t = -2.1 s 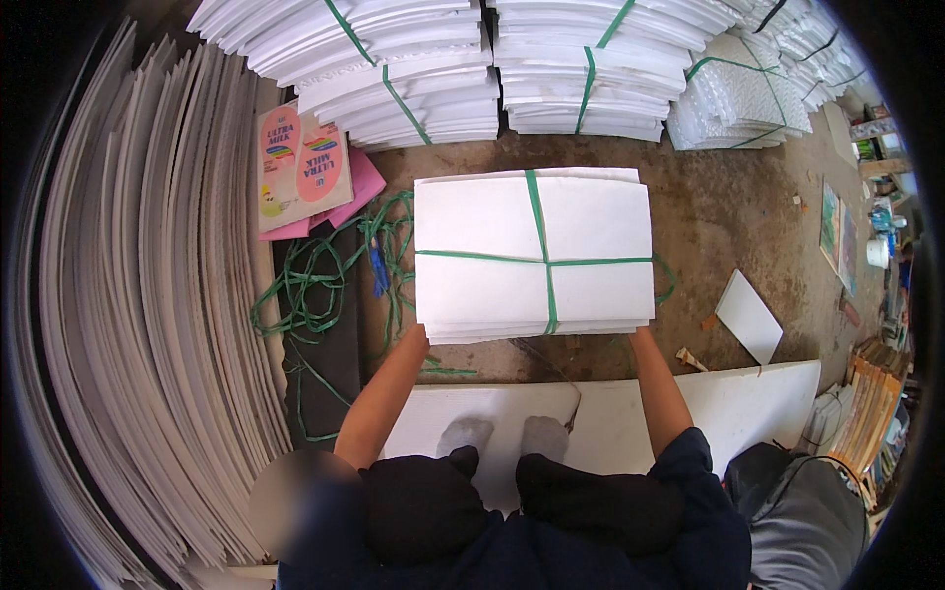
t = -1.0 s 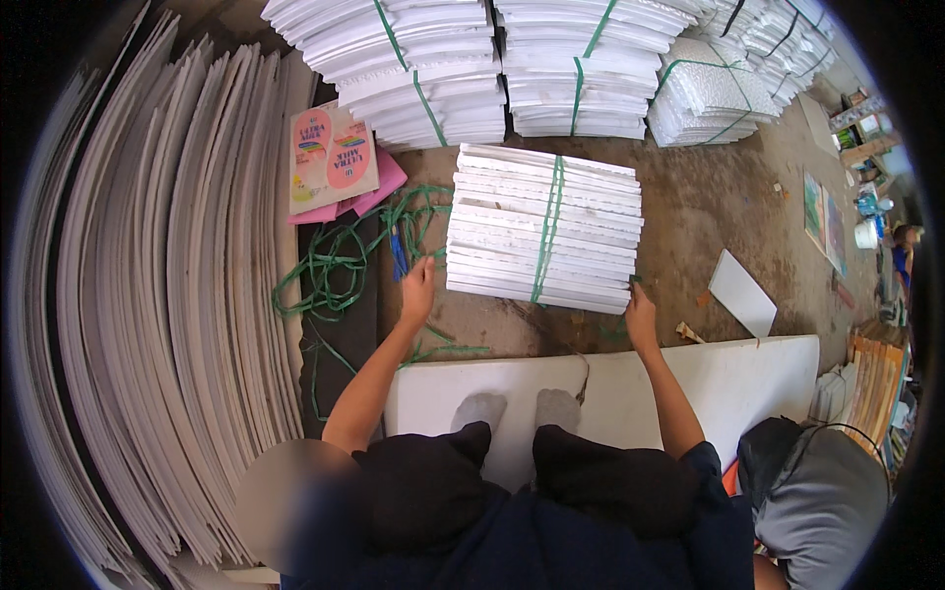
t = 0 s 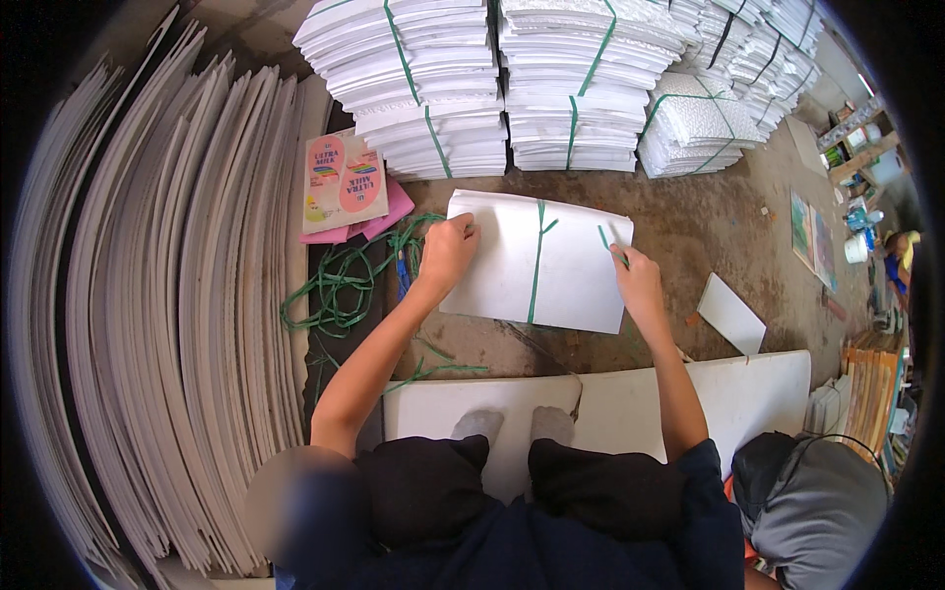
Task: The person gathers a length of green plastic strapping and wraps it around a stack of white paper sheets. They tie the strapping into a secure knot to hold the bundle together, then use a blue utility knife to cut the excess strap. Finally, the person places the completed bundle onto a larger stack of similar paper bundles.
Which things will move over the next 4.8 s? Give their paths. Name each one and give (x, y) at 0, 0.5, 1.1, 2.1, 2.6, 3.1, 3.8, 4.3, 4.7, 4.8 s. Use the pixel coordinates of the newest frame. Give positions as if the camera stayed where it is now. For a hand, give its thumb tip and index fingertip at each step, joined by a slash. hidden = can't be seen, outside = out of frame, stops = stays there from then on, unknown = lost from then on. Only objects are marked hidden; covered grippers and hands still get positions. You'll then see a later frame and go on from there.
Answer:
length of green plastic strapping: (608, 242) (566, 243) (556, 246) (552, 238) (545, 237) (541, 235) (557, 253) (542, 250) (547, 232) (549, 223)
left hand: (479, 227)/(466, 231) (542, 242)/(526, 242) (543, 238)/(532, 239) (537, 234)/(530, 224) (533, 193)/(533, 209) (527, 187)/(529, 204) (535, 194)/(546, 216) (544, 244)/(532, 237) (540, 230)/(528, 226) (539, 223)/(527, 220)
right hand: (616, 249)/(623, 266) (568, 243)/(586, 250) (569, 243)/(581, 250) (560, 230)/(566, 231) (548, 240)/(582, 225) (538, 226)/(558, 228) (869, 284)/(855, 279) (607, 261)/(621, 231) (576, 240)/(584, 235) (575, 233)/(584, 228)

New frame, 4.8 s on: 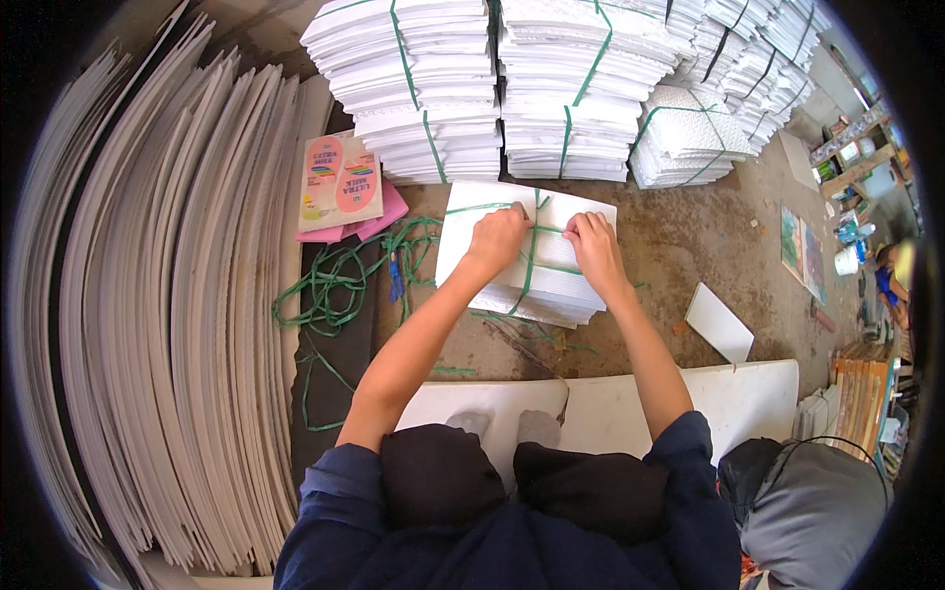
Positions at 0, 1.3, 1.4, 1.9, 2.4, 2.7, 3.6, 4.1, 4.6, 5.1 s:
length of green plastic strapping: (536, 229) (532, 246) (523, 249) (527, 244) (530, 243) (529, 242) (524, 262) (522, 277) (510, 276) (508, 275)
left hand: (527, 228)/(516, 225) (509, 245)/(507, 240) (503, 240)/(505, 233) (529, 226)/(516, 217) (530, 229)/(520, 229) (536, 225)/(528, 225) (530, 194)/(543, 216) (464, 212)/(472, 229) (361, 220)/(369, 234) (341, 231)/(346, 231)
right hand: (562, 238)/(570, 234) (550, 247)/(543, 237) (546, 248)/(540, 237) (538, 249)/(529, 238) (533, 241)/(533, 232) (531, 237)/(529, 235) (550, 240)/(553, 269) (578, 249)/(584, 252) (530, 294)/(537, 284) (531, 290)/(540, 285)

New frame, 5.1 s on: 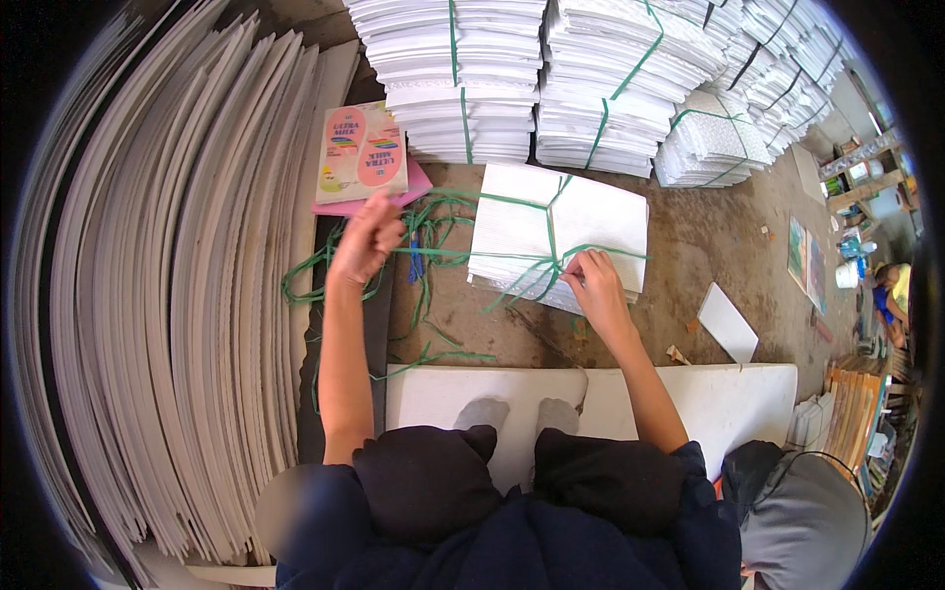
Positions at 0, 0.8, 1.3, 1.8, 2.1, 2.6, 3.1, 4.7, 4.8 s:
length of green plastic strapping: (551, 260) (534, 213) (552, 236) (565, 212) (568, 212) stops
left hand: (377, 201)/(383, 202) (315, 242)/(313, 238) (549, 229)/(537, 216) (553, 197)/(543, 208) (566, 193)/(564, 204) (585, 202)/(560, 212) (548, 200)/(540, 208) (568, 212)/(557, 228) (568, 212)/(559, 226)
right hand: (568, 277)/(578, 273) (563, 275)/(570, 270) (572, 242)/(578, 236) (618, 177)/(619, 178) (618, 202)/(616, 210) (636, 186)/(634, 208) (634, 197)/(634, 219) (574, 209)/(591, 197) (574, 207)/(592, 194)

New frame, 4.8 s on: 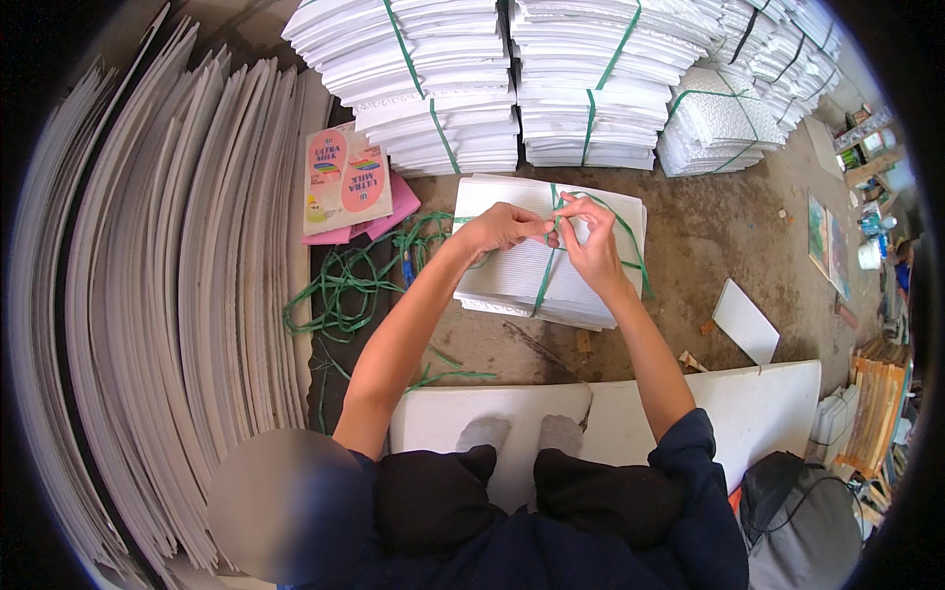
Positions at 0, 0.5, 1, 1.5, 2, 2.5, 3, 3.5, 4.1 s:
left hand: (553, 227)/(546, 242) (557, 234)/(552, 231) (552, 219)/(554, 225) (547, 216)/(548, 223) (547, 218)/(547, 222) (533, 216)/(517, 227) (493, 221)/(481, 221) (541, 245)/(521, 239) (524, 247)/(501, 235)
right hand: (558, 221)/(575, 207) (567, 216)/(575, 189) (566, 224)/(580, 184) (722, 202)/(711, 179) (659, 227)/(687, 201) (606, 207)/(601, 230) (591, 240)/(597, 269) (586, 235)/(599, 259) (581, 267)/(596, 280)

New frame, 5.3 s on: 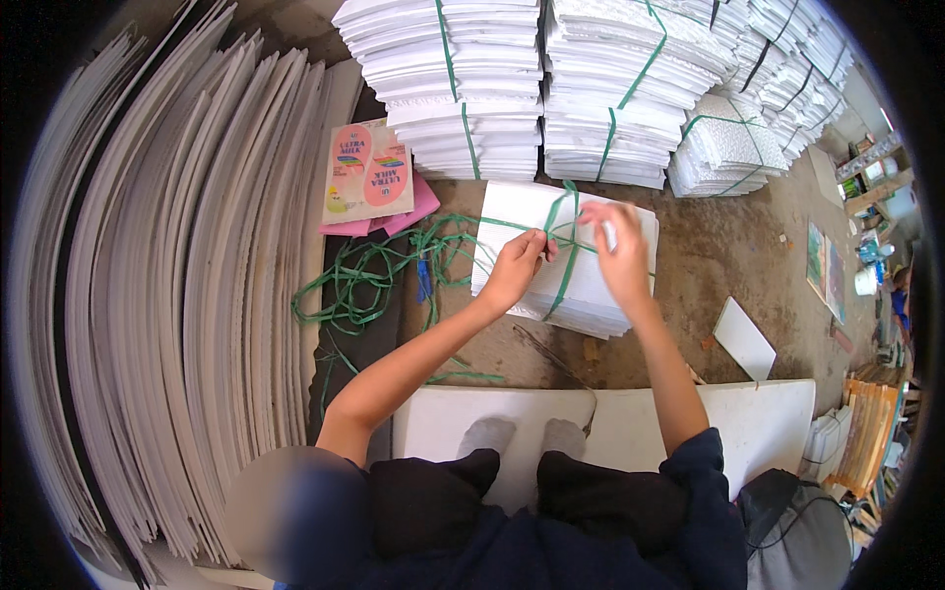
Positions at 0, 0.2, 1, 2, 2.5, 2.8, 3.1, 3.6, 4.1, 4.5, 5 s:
left hand: (543, 232)/(555, 251) (546, 230)/(557, 249) (563, 244)/(559, 250) (549, 223)/(546, 229) (537, 199)/(539, 218) (533, 230)/(510, 239) (511, 244)/(493, 244) (509, 236)/(480, 238) (480, 241)/(465, 261) (474, 348)/(468, 353) (417, 318)/(416, 316)
right hand: (589, 223)/(589, 199) (571, 249)/(575, 206) (586, 229)/(593, 195) (700, 250)/(729, 238) (650, 201)/(647, 235) (632, 219)/(638, 247) (640, 232)/(643, 258) (649, 225)/(651, 253) (663, 273)/(639, 281) (497, 313)/(485, 328) (495, 381)/(513, 378)

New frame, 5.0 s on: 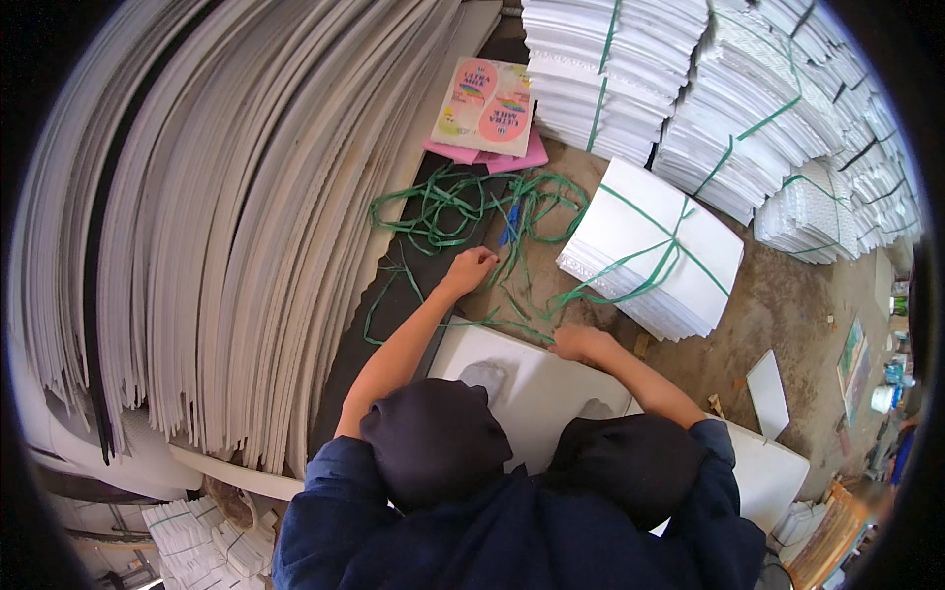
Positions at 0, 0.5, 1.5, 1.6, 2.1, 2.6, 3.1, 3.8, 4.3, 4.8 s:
blue utility knife: (511, 221) (511, 221) (555, 244) (554, 251) (613, 337) (699, 363) (709, 367) (724, 368) (679, 302) (633, 278)
left hand: (491, 257)/(488, 256) (519, 247)/(504, 234) (510, 221)/(512, 236) (506, 216)/(506, 227) (521, 226)/(518, 227) (669, 271)/(651, 248) (676, 249)/(659, 235) (643, 255)/(634, 239) (644, 245)/(635, 235) (618, 252)/(600, 257)
right hand: (548, 343)/(562, 345) (537, 293)/(538, 299) (549, 252)/(557, 242) (552, 270)/(561, 256) (622, 356)/(633, 349) (696, 370)/(706, 367) (706, 372)/(714, 372) (720, 372)/(726, 373) (687, 313)/(673, 318) (640, 295)/(639, 299)

